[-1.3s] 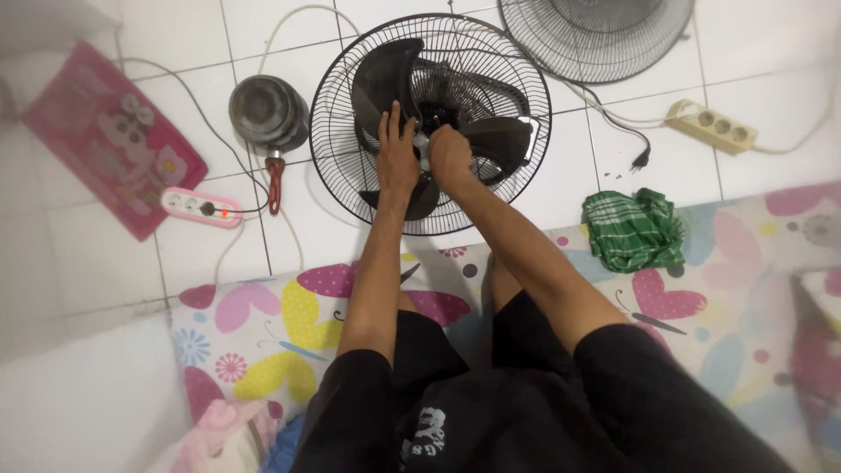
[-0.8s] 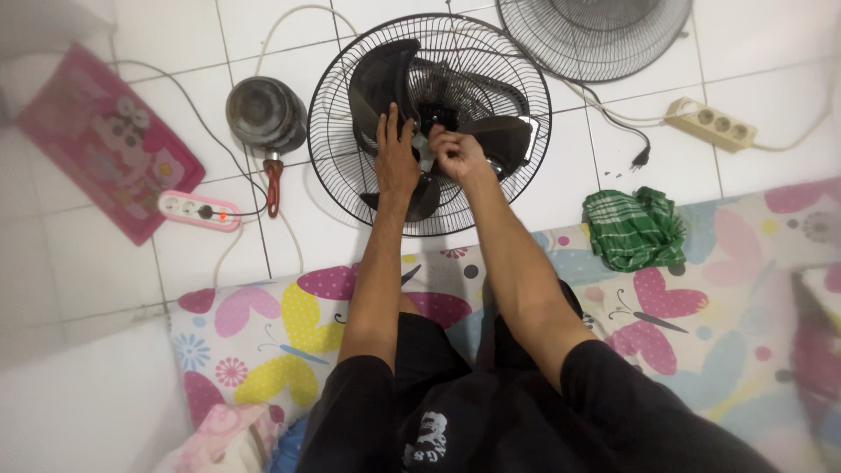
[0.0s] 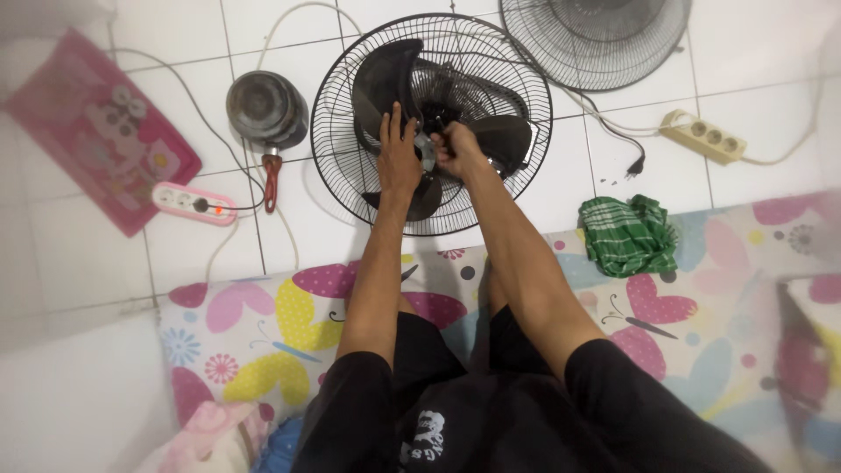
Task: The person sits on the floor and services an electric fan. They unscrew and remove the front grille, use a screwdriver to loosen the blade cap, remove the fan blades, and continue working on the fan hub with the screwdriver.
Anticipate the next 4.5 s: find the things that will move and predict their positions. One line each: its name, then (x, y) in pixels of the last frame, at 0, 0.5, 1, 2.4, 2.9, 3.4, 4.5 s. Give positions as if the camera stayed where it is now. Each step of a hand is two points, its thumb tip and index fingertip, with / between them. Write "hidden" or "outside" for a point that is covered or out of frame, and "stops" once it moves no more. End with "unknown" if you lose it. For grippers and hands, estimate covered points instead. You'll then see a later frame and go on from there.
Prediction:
right hand: (434, 118)/(425, 129) (438, 119)/(428, 120) (432, 137)/(440, 141) (428, 161)/(441, 139) (448, 118)/(439, 123) (441, 125)/(450, 120) (413, 136)/(418, 144)

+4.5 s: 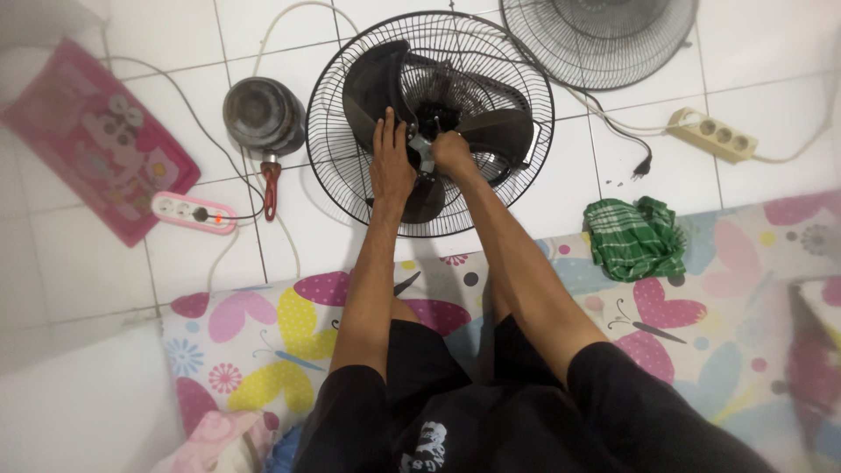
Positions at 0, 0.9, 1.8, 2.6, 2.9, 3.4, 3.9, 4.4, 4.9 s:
left hand: (398, 155)/(406, 105) (403, 146)/(406, 99) (409, 142)/(411, 95) (406, 141)/(414, 93) (411, 139)/(415, 91) (412, 129)/(415, 86) (403, 145)/(412, 97) stops
right hand: (414, 140)/(419, 148) (440, 111)/(426, 113) (435, 115)/(422, 111) (441, 126)/(445, 132) (445, 113)/(438, 120) (432, 127)/(436, 129) (436, 112)/(429, 115) (442, 125)/(449, 117) (431, 114)/(427, 122)

